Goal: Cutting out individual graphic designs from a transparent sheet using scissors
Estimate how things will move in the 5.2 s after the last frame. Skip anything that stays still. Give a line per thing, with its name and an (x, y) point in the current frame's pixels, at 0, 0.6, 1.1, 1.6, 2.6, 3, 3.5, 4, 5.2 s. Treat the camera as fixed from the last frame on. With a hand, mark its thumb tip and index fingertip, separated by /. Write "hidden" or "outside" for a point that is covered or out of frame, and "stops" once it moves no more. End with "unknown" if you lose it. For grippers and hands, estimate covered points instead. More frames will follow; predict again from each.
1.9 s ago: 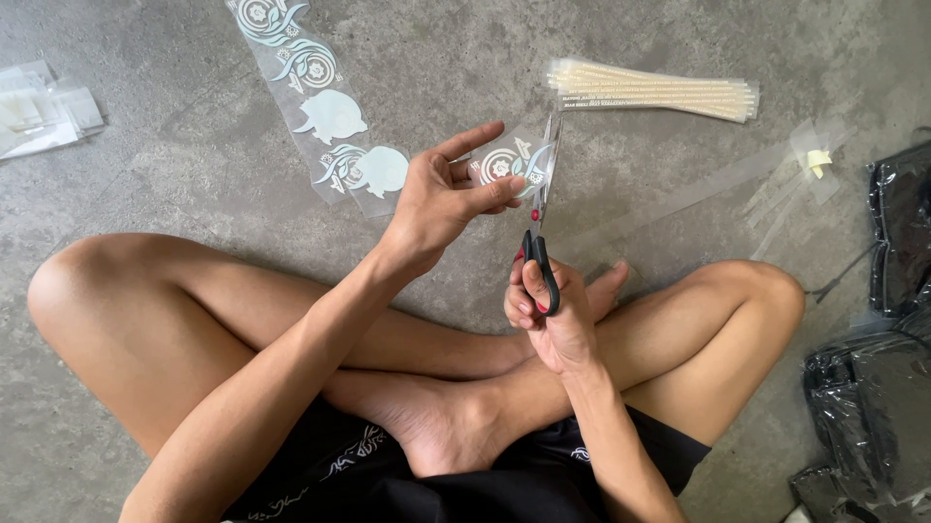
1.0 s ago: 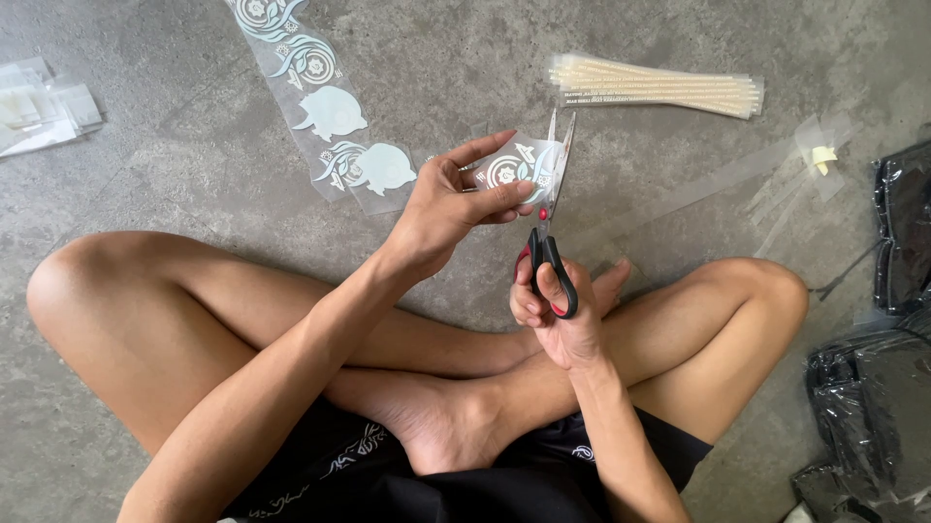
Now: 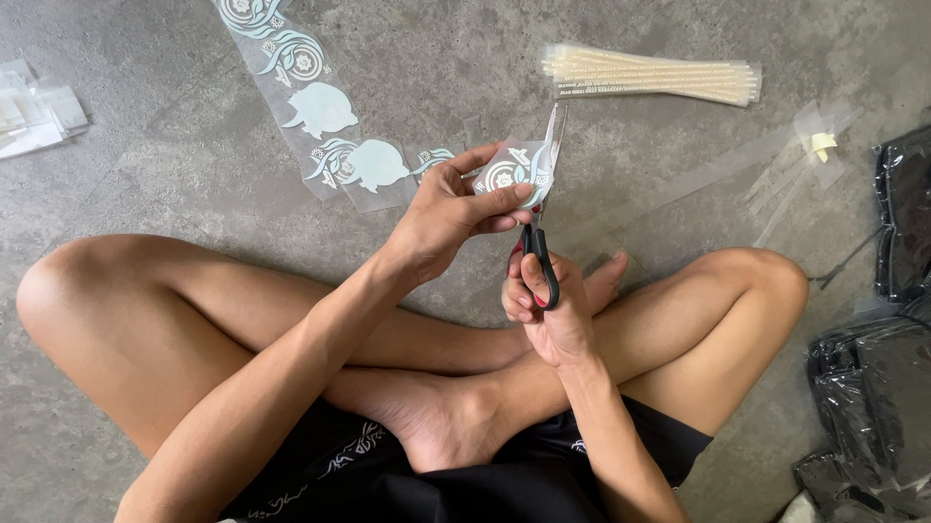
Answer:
black and red scissors: (537, 218) (539, 217) (564, 222) (561, 217) (539, 221) (533, 227) (537, 220) (543, 213) outside
floral swirl decal on clear film: (514, 174) (511, 166) (493, 155) (508, 145) (513, 149) (504, 142) (513, 153) (514, 157) outside
left hand: (528, 187)/(519, 149) (517, 185)/(506, 141) (504, 175)/(499, 174) (503, 170)/(495, 171) (503, 164)/(501, 171) (500, 148)/(497, 154) (507, 164)/(502, 164) (506, 167)/(504, 169) (431, 135)/(429, 94)
right hand: (526, 251)/(514, 272) (528, 252)/(517, 274) (547, 261)/(540, 277) (546, 255)/(536, 269) (527, 258)/(520, 278) (519, 265)/(526, 291) (533, 255)/(522, 275) (528, 248)/(521, 270) (559, 3)/(577, 11)

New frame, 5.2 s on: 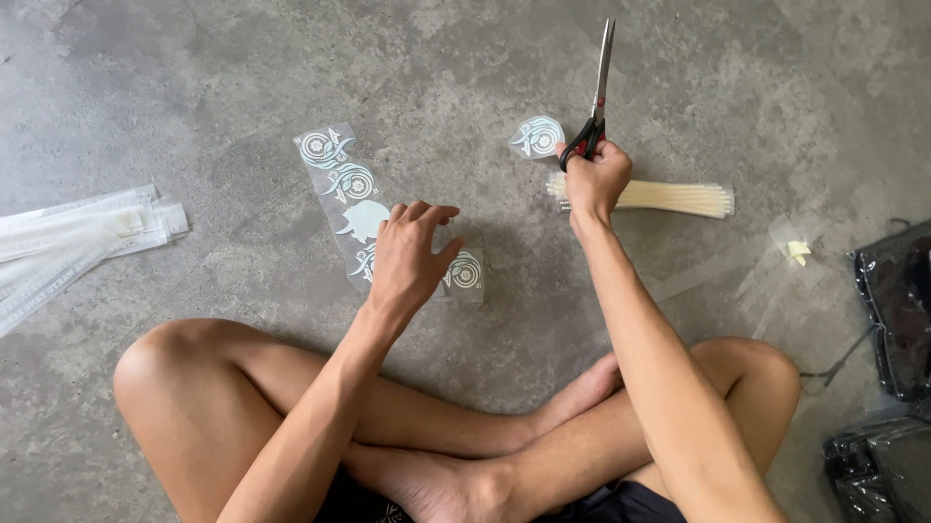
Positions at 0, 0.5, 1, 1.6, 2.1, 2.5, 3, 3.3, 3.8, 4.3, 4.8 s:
black and red scissors: (598, 106) (604, 135) (519, 245) (562, 227) (593, 263) (504, 306) (507, 292) (513, 290) (516, 290) (518, 295) (516, 299)
floral swirl decal on clear film: (463, 272) (463, 272) (464, 254) (498, 282) (468, 229) (469, 229) (475, 237) (481, 234) (484, 234) (490, 233) (495, 239)
left hand: (456, 243)/(455, 212) (461, 291)/(460, 241) (470, 261)/(459, 243) (510, 292)/(503, 272) (485, 234)/(476, 241) (486, 237)/(481, 244) (499, 246)/(490, 246) (500, 246)/(496, 243) (502, 251)/(498, 245) (496, 245)/(491, 236) (498, 252)/(495, 242)
right hand: (559, 143)/(573, 149) (566, 165)/(584, 172) (485, 279)/(507, 280) (522, 269)/(544, 260) (552, 291)/(552, 307) (485, 344)/(484, 346) (487, 319)/(487, 337) (497, 313)/(494, 334) (500, 318)/(498, 337) (510, 324)/(505, 342) (511, 330)/(506, 346)

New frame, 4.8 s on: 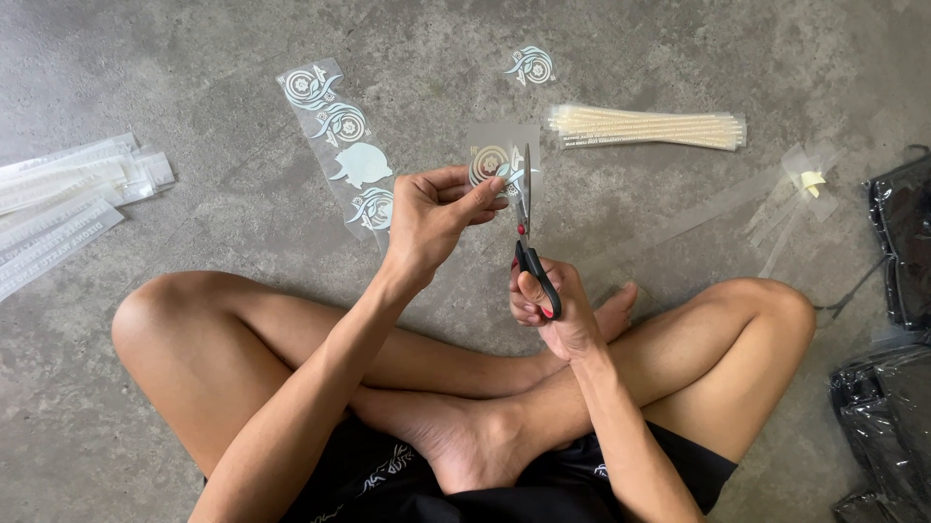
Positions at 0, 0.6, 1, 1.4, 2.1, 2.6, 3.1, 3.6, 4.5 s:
floral swirl decal on clear film: (499, 163) (500, 164) (501, 166) (498, 166) (500, 178) (511, 187) (506, 183) (497, 173) (502, 176)
left hand: (503, 181)/(499, 173) (506, 180)/(502, 176) (511, 184)/(506, 180) (507, 186)/(503, 181) (525, 198)/(513, 199) (536, 209)/(514, 226) (533, 205)/(519, 213) (516, 194)/(505, 199) (496, 197)/(491, 197)
right hand: (518, 267)/(513, 285) (516, 259)/(505, 276) (517, 259)/(506, 277) (515, 260)/(511, 279) (510, 258)/(510, 280) (502, 254)/(514, 283) (504, 255)/(510, 282) (511, 260)/(509, 281) (527, 282)/(520, 297)

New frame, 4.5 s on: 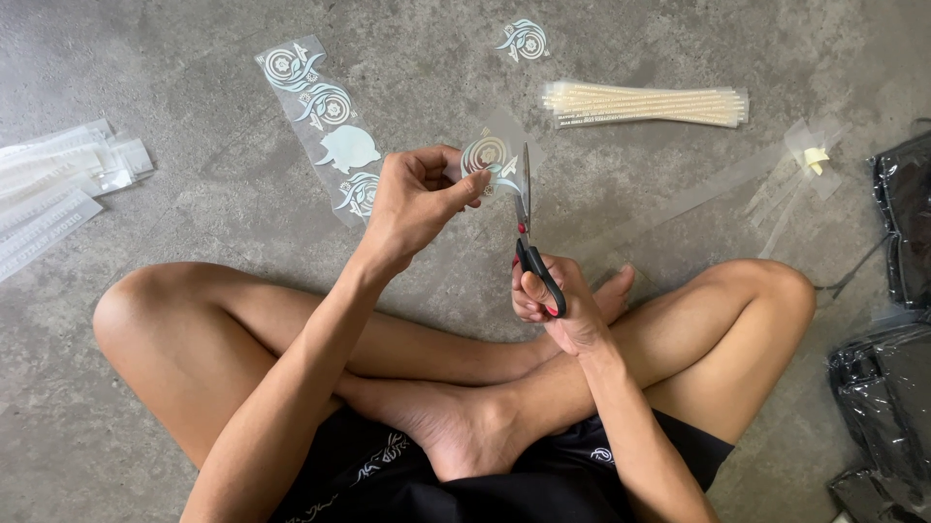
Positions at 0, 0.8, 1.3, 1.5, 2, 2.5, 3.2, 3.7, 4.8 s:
left hand: (485, 180)/(481, 180) (482, 177)/(481, 171) (486, 176)/(486, 177) (494, 185)/(492, 193) (495, 178)/(491, 187) (494, 194)/(492, 196) (494, 169)/(489, 177) (491, 183)/(486, 181) (501, 192)/(496, 198)

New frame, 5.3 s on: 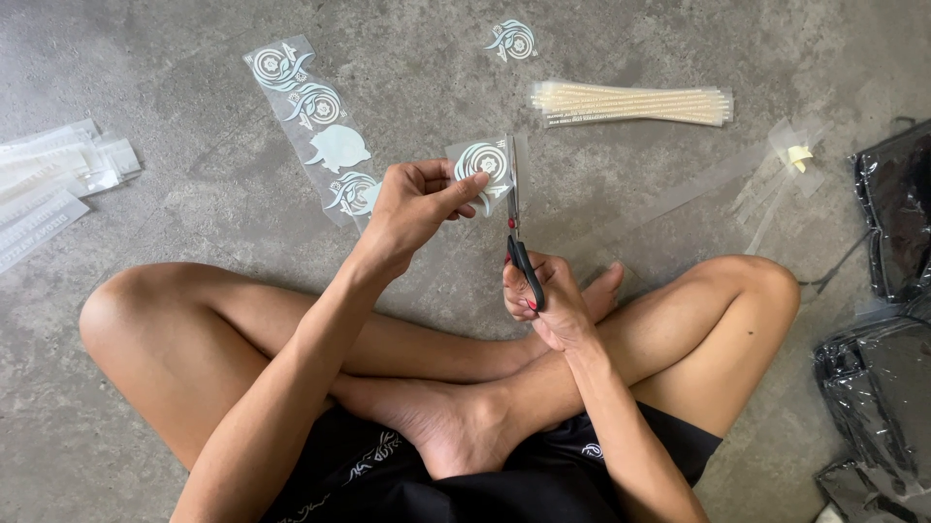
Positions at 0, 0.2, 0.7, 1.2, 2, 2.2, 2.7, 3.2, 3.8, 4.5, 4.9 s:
black and red scissors: (514, 228) (513, 228) (515, 222) (513, 224) (509, 223) (539, 212) (508, 226) (513, 220) (510, 222) stops
left hand: (488, 180)/(481, 190) (489, 181)/(480, 193) (494, 193)/(487, 201) (484, 185)/(479, 192) (482, 170)/(474, 171) (474, 173)/(467, 172) (484, 177)/(474, 181) (487, 187)/(477, 183) (482, 178)/(476, 179) (470, 179)/(465, 189) (472, 181)/(469, 188)
right hand: (500, 264)/(506, 282) (500, 262)/(507, 282) (506, 255)/(508, 277) (502, 254)/(506, 276) (496, 252)/(500, 277) (520, 240)/(515, 263) (501, 258)/(498, 277) stops

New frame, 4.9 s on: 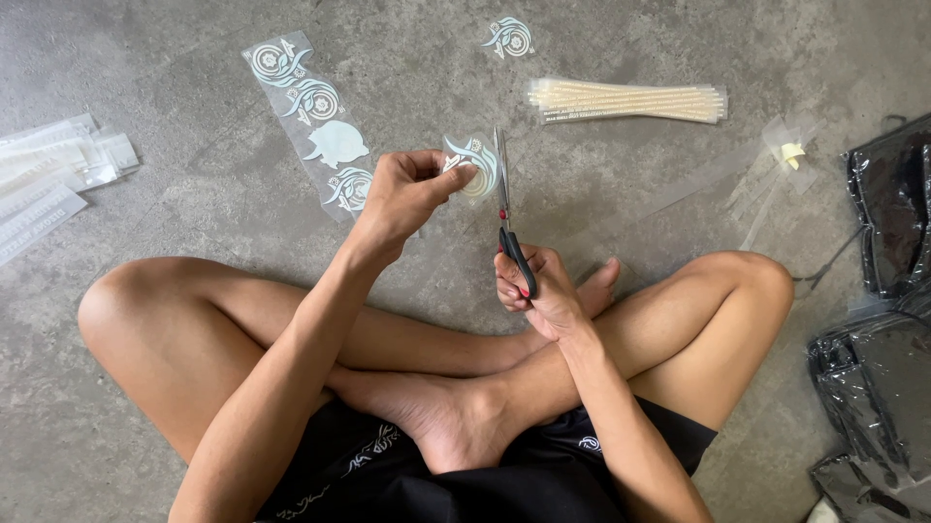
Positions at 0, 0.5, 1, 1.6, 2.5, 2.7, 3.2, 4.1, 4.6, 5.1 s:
black and red scissors: (503, 219) (501, 223) (504, 222) (570, 73) (730, 167) (738, 216) (764, 214) (582, 147) (577, 159) (513, 203)
floral swirl decal on clear film: (471, 166) (467, 162) (466, 161) (489, 128) (503, 49) stops
solid pale blue decal on clear film: hidden hidden hidden hidden (393, 169) (404, 163) (398, 116) (464, 161) (469, 147) (472, 156)
left hand: (470, 176)/(467, 183) (468, 168)/(466, 177) (464, 166)/(464, 173) (457, 165)/(458, 168) (410, 185)/(406, 160) (425, 189)/(414, 137) (412, 104)/(426, 115) (459, 150)/(441, 133) (465, 145)/(464, 141) (476, 152)/(467, 146)
right hand: (494, 251)/(500, 274) (491, 254)/(501, 279) (492, 251)/(501, 274) (517, 120)/(536, 125) (730, 219)/(725, 206) (739, 249)/(754, 260) (760, 241)/(775, 255) (502, 186)/(528, 190) (544, 200)/(535, 217) (504, 246)/(499, 261)

